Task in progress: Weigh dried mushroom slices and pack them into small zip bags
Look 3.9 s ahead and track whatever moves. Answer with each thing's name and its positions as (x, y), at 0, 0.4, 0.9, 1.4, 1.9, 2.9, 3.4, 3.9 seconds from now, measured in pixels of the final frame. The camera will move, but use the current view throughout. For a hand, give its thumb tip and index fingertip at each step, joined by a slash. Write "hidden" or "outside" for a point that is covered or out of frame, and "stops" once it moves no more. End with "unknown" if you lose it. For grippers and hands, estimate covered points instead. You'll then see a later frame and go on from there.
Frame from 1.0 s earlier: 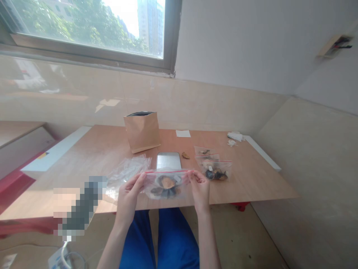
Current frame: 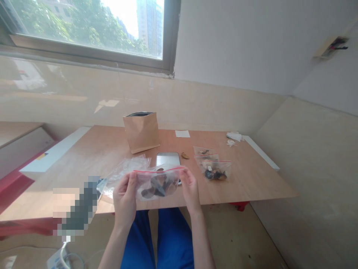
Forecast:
filled zip bag with red seal: (158, 184) (167, 184) (166, 183) (164, 184) (165, 187) (166, 190) (166, 188) (163, 189)
left hand: (134, 173)/(141, 174) (142, 175)/(146, 174) (141, 174)/(144, 176) (146, 176)/(149, 176) (148, 177)/(147, 177) (153, 182)/(152, 178) (156, 181)/(155, 178) (156, 179)/(154, 177)
right hand: (181, 170)/(175, 169) (192, 169)/(184, 169) (192, 170)/(185, 173) (183, 171)/(177, 174) (185, 173)/(181, 175) (180, 175)/(176, 177) (178, 175)/(175, 175) (171, 176)/(170, 180)

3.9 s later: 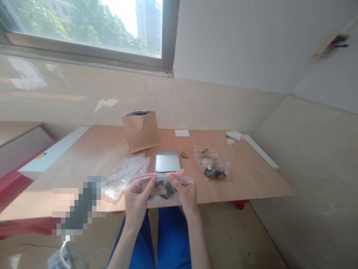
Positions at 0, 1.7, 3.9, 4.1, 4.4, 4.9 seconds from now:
filled zip bag with red seal: (163, 188) (197, 183) (217, 176) stops
brown kraft paper pouch: (140, 132) (140, 132) (147, 150) (148, 150) (147, 150) (144, 149)
left hand: (156, 178)/(154, 176) (152, 167)/(169, 175) (141, 166)/(145, 159) (141, 164)/(144, 158) (137, 162)/(140, 156) (130, 162)/(133, 154)
right hand: (170, 175)/(170, 179) (217, 166)/(201, 177) unknown

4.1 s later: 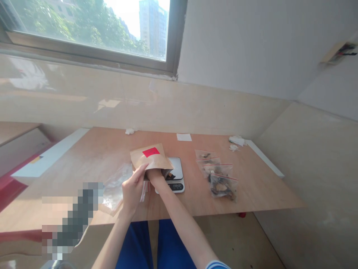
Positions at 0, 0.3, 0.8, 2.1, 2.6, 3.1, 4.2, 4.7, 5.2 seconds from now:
dark-edged mushroom slice: hidden hidden hidden hidden hidden (183, 169) (168, 164) hidden hidden
left hand: (142, 172)/(145, 165) (138, 170)/(141, 163) (131, 169)/(134, 160) (136, 171)/(139, 163) (136, 169)/(138, 161) (137, 167)/(140, 161) (131, 160)/(135, 155) (133, 169)/(139, 160) (134, 170)/(138, 160)
right hand: (142, 163)/(141, 158) (149, 171)/(142, 168) (172, 168)/(175, 162) unknown

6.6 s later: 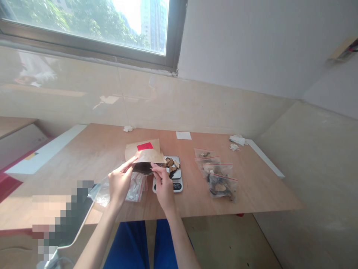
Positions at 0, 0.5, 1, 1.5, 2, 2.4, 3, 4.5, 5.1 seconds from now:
brown kraft paper pouch: (144, 155) (143, 144) (141, 132) (141, 132) (141, 132) (141, 132) (141, 132) (145, 156) (147, 153)
yellowish mushroom slice: hidden hidden hidden hidden hidden (168, 171) (199, 180) (203, 190) (203, 190)
left hand: (133, 164)/(137, 157) (131, 139)/(131, 135) (128, 159)/(127, 156) (133, 181)/(135, 179) (126, 187)/(128, 183) (128, 192)/(130, 187) (131, 183)/(128, 180) (136, 170)/(138, 167) (135, 157)/(132, 153)
right hand: (157, 173)/(151, 170) (170, 170)/(167, 165) (185, 197)/(179, 194) (182, 202)/(174, 200) (181, 198)/(175, 197) (168, 171)/(169, 167) (201, 176)/(201, 172) (141, 158)/(139, 157) (165, 176)/(160, 174)

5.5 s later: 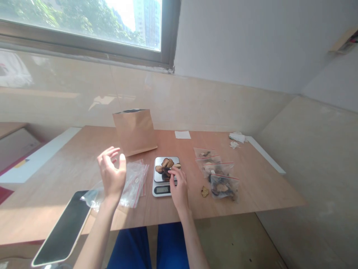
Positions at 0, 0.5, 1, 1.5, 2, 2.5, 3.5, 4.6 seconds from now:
clear zip bag with red seal: hidden (112, 188) (124, 184) (123, 183) (128, 187) (126, 190) (123, 193) (138, 190)
yellowish mushroom slice: (205, 192) (205, 192) (205, 192) (205, 192) (205, 192) (205, 192) (176, 161) (176, 164)
small pale mushroom piece: hidden (176, 167) (176, 167) (176, 167) (176, 167) (184, 161) hidden (191, 174)
left hand: (123, 155)/(119, 150) (124, 184)/(123, 186) (139, 198)/(137, 190) (112, 193)/(112, 185) (120, 191)/(119, 185) (118, 193)/(117, 188) (115, 196)/(114, 192) (135, 192)/(130, 181)
right hand: (173, 175)/(167, 173) (153, 221)/(143, 223) (142, 185)/(138, 187) (171, 187)/(165, 183) (187, 181)/(182, 176) (188, 164)/(185, 160) (178, 155)/(176, 153) (166, 190)/(165, 183)

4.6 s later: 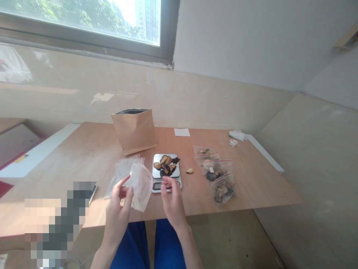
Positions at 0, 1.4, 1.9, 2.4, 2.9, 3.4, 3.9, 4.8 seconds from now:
clear zip bag with red seal: (136, 186) (141, 166) (142, 166) (142, 164) (139, 168) (140, 169) (148, 170) (142, 169)
yellowish mushroom slice: (175, 161) (175, 163) (180, 159) (144, 165) hidden hidden hidden hidden
bunch of dried mushroom slices: (164, 169) (164, 169) (164, 169) (163, 169) (161, 170) (161, 161) (149, 166) (143, 170)
left hand: (133, 188)/(129, 177) (134, 159)/(137, 158) (138, 160)/(141, 159) (136, 161)/(139, 159) (130, 161)/(134, 160) (131, 163)/(134, 161) (141, 164)/(143, 163) (130, 165)/(132, 164)
right hand: (165, 186)/(163, 179) (173, 166)/(173, 158) (176, 159)/(175, 156) (149, 162)/(147, 150) (155, 173)/(154, 166) (163, 160)/(160, 161) (144, 152)/(147, 160) (161, 163)/(159, 157)

